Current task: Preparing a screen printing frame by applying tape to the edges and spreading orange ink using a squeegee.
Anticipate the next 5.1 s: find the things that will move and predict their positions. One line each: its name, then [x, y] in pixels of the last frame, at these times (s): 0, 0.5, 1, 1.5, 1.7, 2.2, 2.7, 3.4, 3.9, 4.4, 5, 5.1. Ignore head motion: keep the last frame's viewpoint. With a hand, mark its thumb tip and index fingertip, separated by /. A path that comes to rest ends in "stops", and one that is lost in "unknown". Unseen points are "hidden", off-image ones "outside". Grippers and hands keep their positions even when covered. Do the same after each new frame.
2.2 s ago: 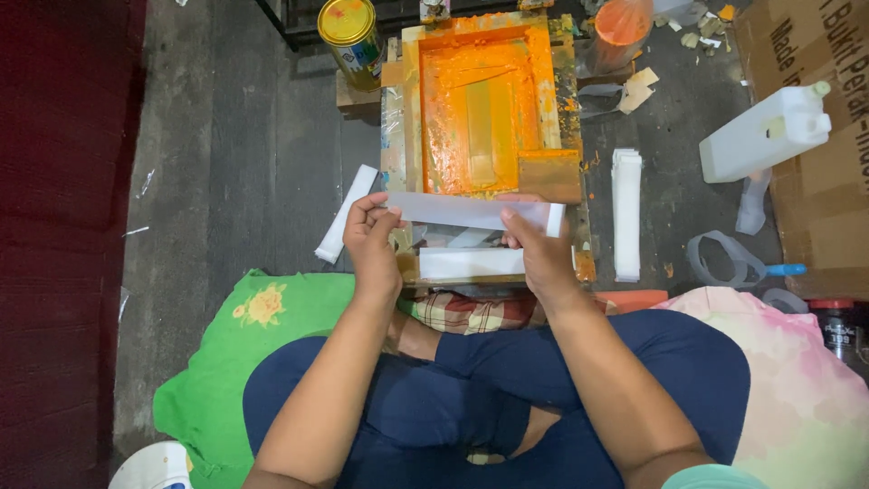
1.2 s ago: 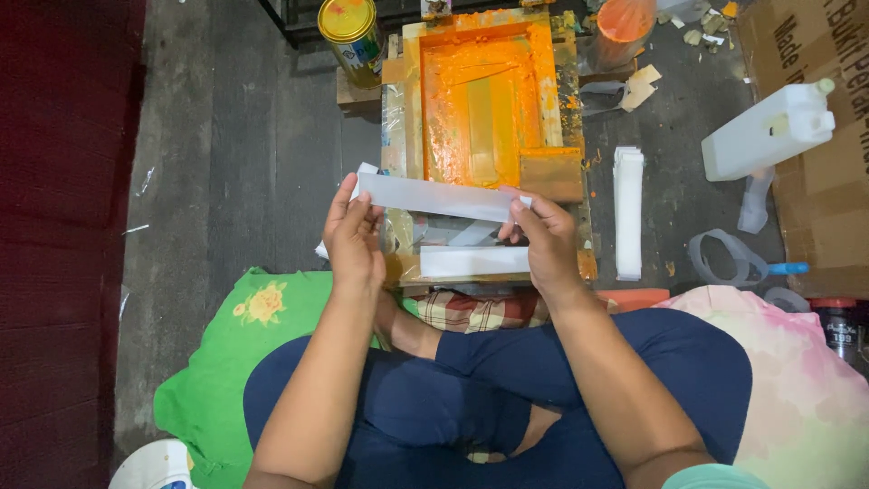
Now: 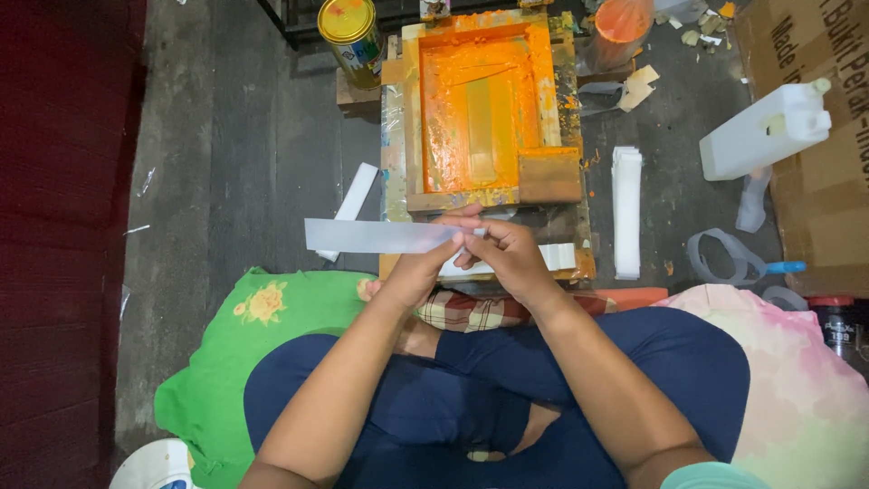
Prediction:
translucent plastic strip: [394, 238] [390, 236] [397, 234] [411, 231] [418, 229] [432, 223] [448, 219] [474, 207] [481, 204] stops
left hand: [462, 233]/[476, 220] [460, 229]/[478, 228] [457, 227]/[470, 225] [450, 219]/[462, 217] [448, 218]/[458, 213] [444, 215]/[453, 209] [443, 213]/[452, 205] [439, 216]/[444, 207] [438, 214]/[442, 206] [436, 213]/[436, 203] [447, 226]/[444, 210] [446, 225]/[444, 211]
right hand: [461, 237]/[453, 237] [454, 234]/[450, 238] [460, 233]/[460, 242] [480, 221]/[481, 232] [486, 219]/[486, 228] [500, 209]/[497, 214] [519, 201]/[515, 211] [545, 190]/[539, 199] [553, 187]/[549, 193] stops

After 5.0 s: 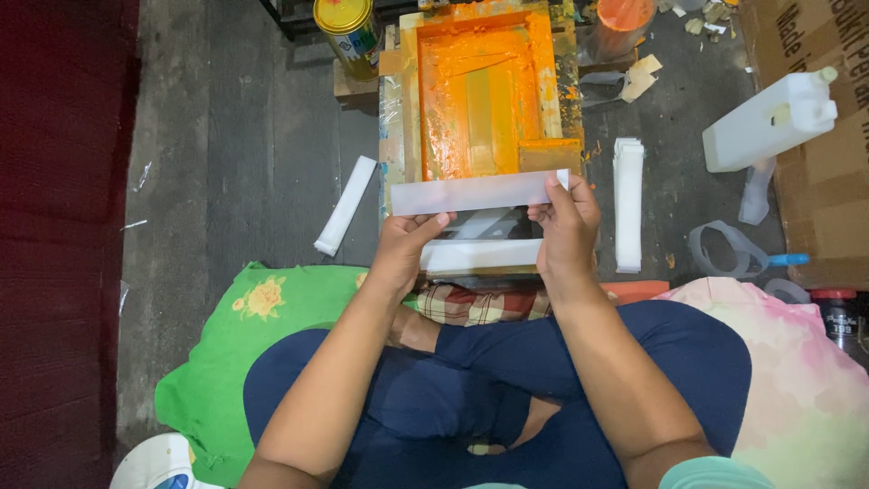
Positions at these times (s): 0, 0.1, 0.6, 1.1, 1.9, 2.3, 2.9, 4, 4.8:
translucent plastic strip: [479, 193] [478, 193] [452, 188] [421, 182] [442, 179] [442, 181] [443, 188] [466, 257] [471, 162]
wooden screen printing frame with orange ink: [479, 103] [479, 103] [479, 103] [479, 103] [479, 103] [479, 103] [477, 106] [472, 84] [473, 42]
wooden squeegee: [550, 159] [550, 159] [550, 159] [550, 159] [550, 159] [550, 159] [546, 170] [563, 121] [569, 43]
left hand: [446, 219]/[444, 203] [446, 218]/[444, 205] [430, 202]/[434, 204] [421, 198]/[426, 200] [437, 204]/[438, 196] [435, 203]/[437, 197] [433, 205]/[437, 199] [449, 268]/[453, 261] [504, 235]/[492, 203]
right hand: [552, 178]/[548, 185] [551, 179]/[548, 184] [525, 188]/[523, 193] [486, 214]/[487, 210] [459, 250]/[463, 252] [468, 244]/[462, 231] [529, 209]/[549, 151] [535, 154]/[547, 112] [538, 107]/[554, 55]

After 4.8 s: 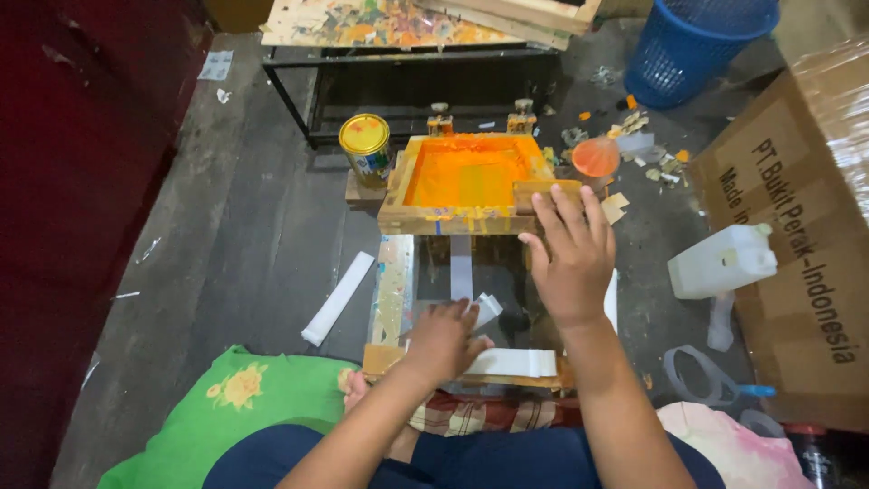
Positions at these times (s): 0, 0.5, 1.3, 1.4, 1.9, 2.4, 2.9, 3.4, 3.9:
left hand: [488, 340]/[478, 308] [499, 367]/[480, 324] [495, 369]/[478, 324] [494, 368]/[479, 324] [497, 368]/[483, 324] [496, 367]/[485, 324] [496, 368]/[486, 322] [496, 371]/[484, 324] [500, 374]/[486, 326]

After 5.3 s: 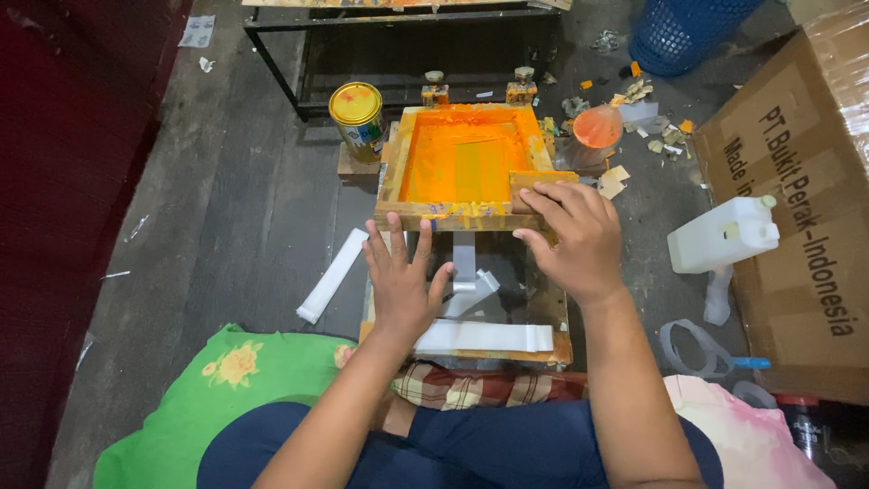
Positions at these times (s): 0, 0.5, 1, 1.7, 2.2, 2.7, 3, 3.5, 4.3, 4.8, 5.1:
wooden screen printing frame with orange ink: [467, 163] [469, 179] [467, 192] [468, 197] [470, 208] [469, 214] [471, 217] [466, 208] stops
wooden squeegee: [542, 190] [534, 227] [526, 251] [523, 259] [522, 263] [523, 290] [520, 293] [503, 234] [481, 231] [481, 257] [483, 232]
left hand: [450, 265]/[427, 221] [436, 256]/[407, 215] [438, 281]/[430, 251] [443, 289]/[411, 238] [455, 298]/[409, 244] [439, 330]/[409, 282] [440, 331]/[408, 290] [437, 291]/[405, 260] [438, 248]/[412, 217] [437, 311]/[411, 271] [437, 290]/[413, 256]
right hand: [520, 231]/[524, 196] [517, 260]/[518, 215] [512, 288]/[506, 231] [502, 296]/[493, 232] [500, 299]/[494, 230] [513, 316]/[498, 265] [515, 317]/[501, 285] [513, 245]/[507, 248] [488, 240]/[467, 222] [492, 262]/[478, 258] [491, 238]/[476, 226]

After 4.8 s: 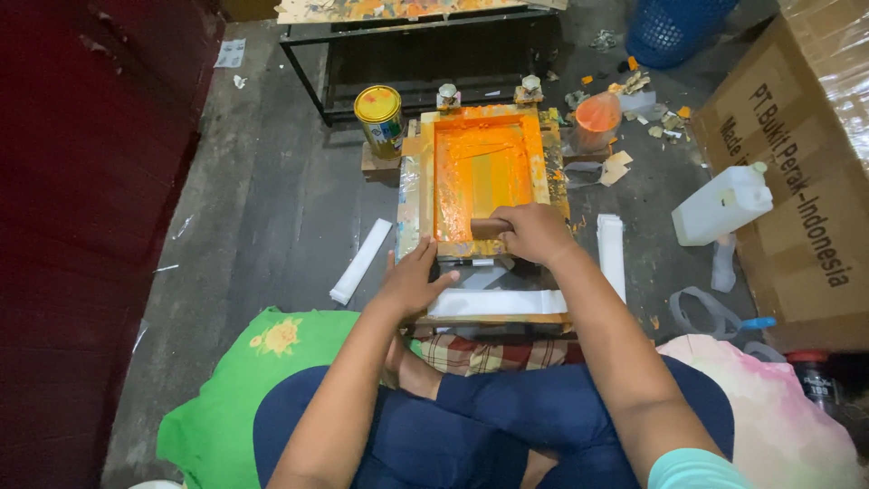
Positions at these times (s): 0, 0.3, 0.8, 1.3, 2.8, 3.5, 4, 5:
wooden squeegee: [497, 227] [497, 205] [491, 193] [493, 224] [488, 218] [490, 193] [490, 211] [490, 219]
left hand: [460, 273]/[434, 243] [459, 255]/[435, 230] [455, 228]/[436, 208] [458, 274]/[435, 240] [454, 283]/[431, 249] [455, 249]/[430, 211] [452, 270]/[430, 224] [444, 270]/[430, 243]
right hand: [507, 230]/[494, 227] [506, 210]/[491, 200] [494, 201]/[483, 188] [507, 232]/[485, 225] [501, 224]/[495, 225] [497, 201]/[487, 189] [501, 221]/[487, 203] [506, 224]/[493, 226]

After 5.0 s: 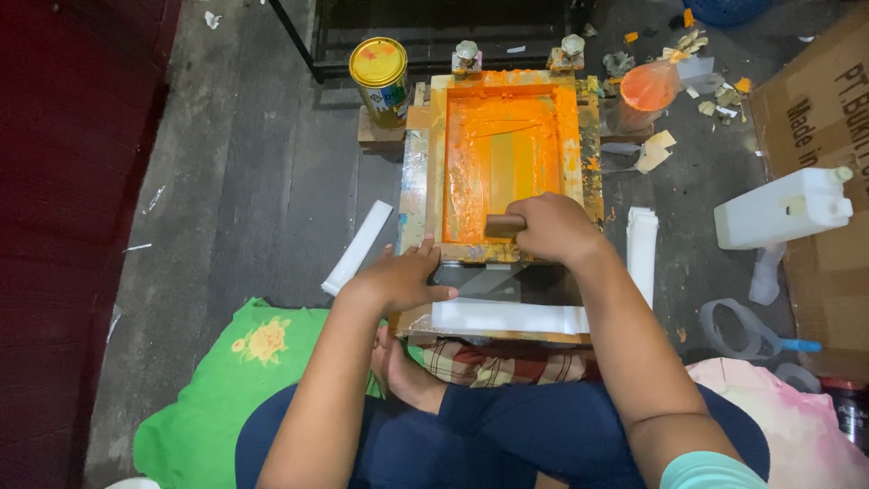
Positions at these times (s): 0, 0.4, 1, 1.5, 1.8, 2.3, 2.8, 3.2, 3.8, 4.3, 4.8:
wooden squeegee: [513, 225] [512, 191] [511, 215] [513, 222] [513, 194] [516, 199] [513, 214] [514, 231] [514, 201] [514, 232] [514, 205]
left hand: [456, 290]/[439, 251] [458, 274]/[442, 222] [453, 259]/[441, 233] [453, 274]/[444, 248] [450, 276]/[441, 246] [460, 270]/[445, 219] [458, 277]/[442, 234] [454, 289]/[440, 244] [461, 260]/[444, 212] [457, 276]/[441, 234] [456, 268]/[444, 219]
right hand: [532, 234]/[516, 233] [528, 203]/[510, 182] [521, 228]/[507, 210] [524, 230]/[523, 236] [528, 209]/[508, 196] [522, 214]/[506, 186] [521, 229]/[504, 207] [527, 242]/[501, 227] [517, 217]/[500, 187] [525, 248]/[500, 223] [525, 217]/[509, 204]

